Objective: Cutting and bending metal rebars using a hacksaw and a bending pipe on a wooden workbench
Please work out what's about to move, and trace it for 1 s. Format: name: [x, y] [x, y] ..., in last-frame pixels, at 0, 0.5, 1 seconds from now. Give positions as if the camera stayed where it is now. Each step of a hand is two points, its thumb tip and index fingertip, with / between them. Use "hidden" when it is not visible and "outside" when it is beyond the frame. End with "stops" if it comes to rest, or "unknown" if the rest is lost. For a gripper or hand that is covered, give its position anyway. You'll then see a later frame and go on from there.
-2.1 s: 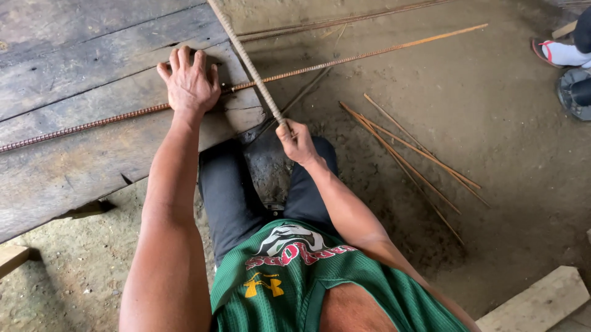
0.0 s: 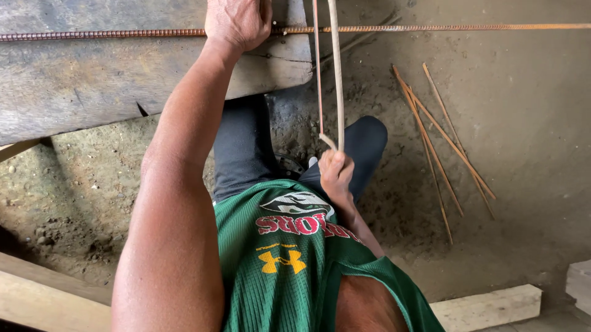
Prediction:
hacksaw with rebar frame: [331, 74] outside [330, 75]
right hand: [339, 152]/[337, 155] [328, 87]/[329, 97] [344, 156]/[340, 157]

